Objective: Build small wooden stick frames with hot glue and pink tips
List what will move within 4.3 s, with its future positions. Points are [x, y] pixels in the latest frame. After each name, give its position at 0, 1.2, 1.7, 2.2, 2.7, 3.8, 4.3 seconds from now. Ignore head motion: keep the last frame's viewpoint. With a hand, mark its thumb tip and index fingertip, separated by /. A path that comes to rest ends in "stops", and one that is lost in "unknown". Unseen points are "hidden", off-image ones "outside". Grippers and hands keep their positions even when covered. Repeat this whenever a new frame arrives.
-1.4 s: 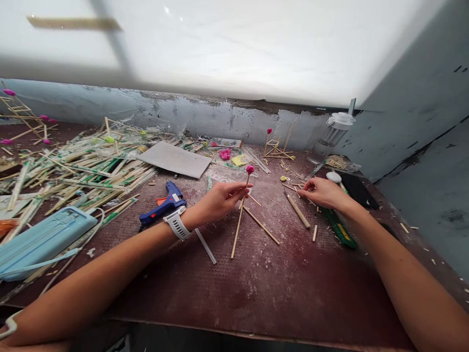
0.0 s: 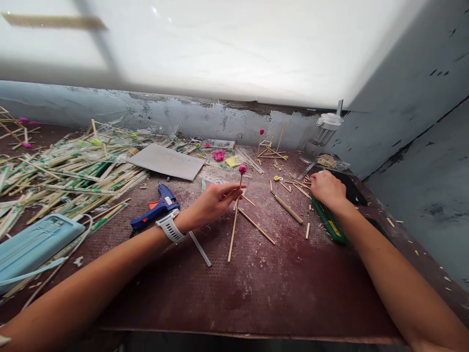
wooden stick frame with pink tip: [237, 202] [237, 201] [237, 202] [237, 201] [237, 201] [248, 221] [248, 232]
short wooden stick piece: hidden hidden hidden hidden [311, 190] [283, 185] [265, 195]
left hand: [243, 193]/[247, 191] [242, 193]/[246, 190] [242, 193]/[246, 191] [242, 193]/[245, 191] [241, 193]/[246, 192] [253, 201]/[248, 203] [251, 213]/[246, 213]
right hand: [309, 180]/[309, 183] [311, 181]/[310, 183] [322, 187]/[312, 185] [322, 185]/[317, 188] [309, 193]/[317, 194] [283, 186]/[284, 187] [263, 202]/[267, 198]

